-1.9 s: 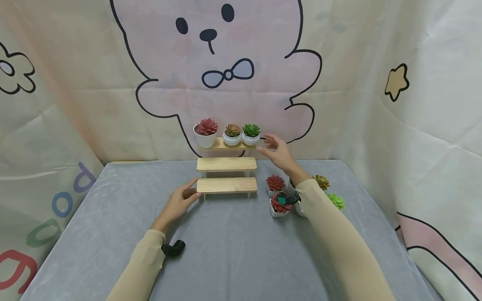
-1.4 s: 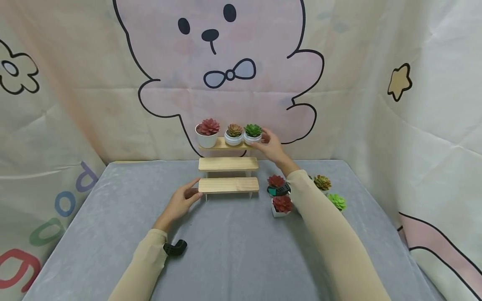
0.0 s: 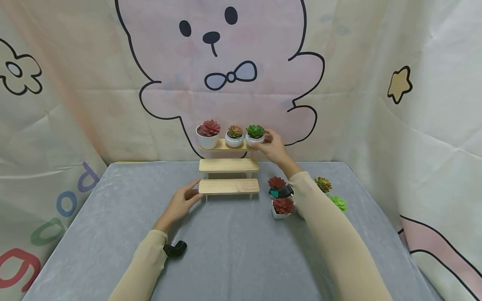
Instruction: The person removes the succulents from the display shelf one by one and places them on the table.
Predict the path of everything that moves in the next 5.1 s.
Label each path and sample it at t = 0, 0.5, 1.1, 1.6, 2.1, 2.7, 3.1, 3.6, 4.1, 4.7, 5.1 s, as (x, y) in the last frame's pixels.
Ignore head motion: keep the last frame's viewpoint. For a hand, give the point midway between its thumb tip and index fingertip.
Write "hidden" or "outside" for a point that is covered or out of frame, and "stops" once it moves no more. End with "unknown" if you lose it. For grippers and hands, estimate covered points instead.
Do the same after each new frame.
green succulent in round white pot: (255, 135) (257, 136) (258, 139) (262, 145) (264, 153) (268, 166) (273, 177) (280, 193) (286, 200) (293, 219) (291, 232)
right hand: (260, 136) (260, 136) (262, 140) (265, 146) (268, 154) (274, 167) (280, 178) (286, 194) (292, 201) (299, 219) (297, 232)

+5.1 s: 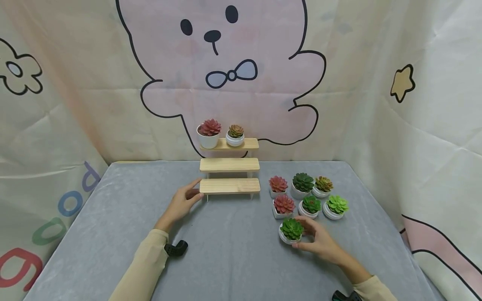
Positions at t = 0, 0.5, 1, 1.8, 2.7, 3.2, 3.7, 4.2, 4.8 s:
right hand: (296, 231) (296, 235) (296, 235) (299, 230) (289, 193) (273, 173) (267, 162) (261, 152) (254, 142)

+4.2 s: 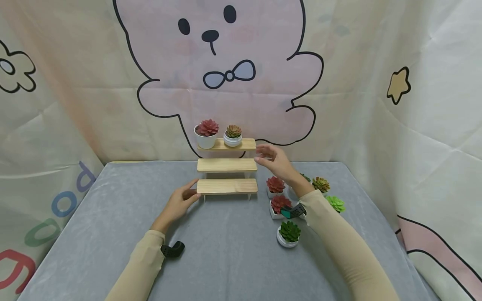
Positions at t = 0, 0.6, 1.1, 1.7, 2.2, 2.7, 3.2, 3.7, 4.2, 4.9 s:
orange-brown succulent in round white pot: (233, 135) (233, 135) (233, 135) (233, 135) (233, 136) (235, 136) (237, 138) (238, 143) (239, 146) (246, 153)
right hand: (259, 153) (252, 143) (246, 136) (238, 134) (236, 135) (238, 136) (239, 138) (242, 144) (243, 147) (250, 154)

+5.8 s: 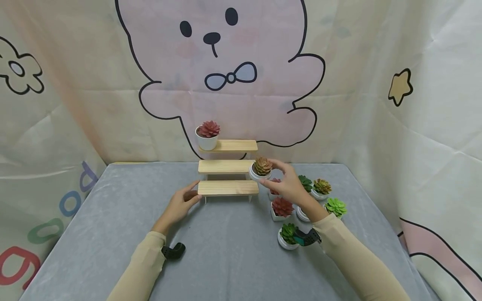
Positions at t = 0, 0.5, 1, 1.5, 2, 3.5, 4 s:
orange-brown succulent in round white pot: (261, 170) (269, 177) (281, 186) (293, 196) (305, 210) (319, 234) (316, 237)
right hand: (266, 170) (274, 178) (288, 187) (299, 197) (312, 211) (325, 235) (330, 219)

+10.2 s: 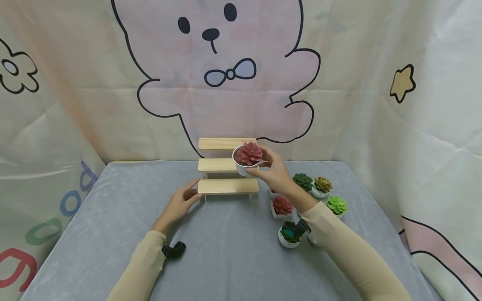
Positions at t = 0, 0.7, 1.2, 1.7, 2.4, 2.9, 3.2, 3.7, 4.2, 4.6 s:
red succulent in large round white pot: (248, 159) (270, 173) (289, 186) (312, 196) (345, 215) (351, 232) (353, 234) stops
right hand: (252, 158) (274, 173) (296, 185) (319, 196) (351, 217) (360, 232) (363, 233) (361, 234) (364, 237) (365, 237)

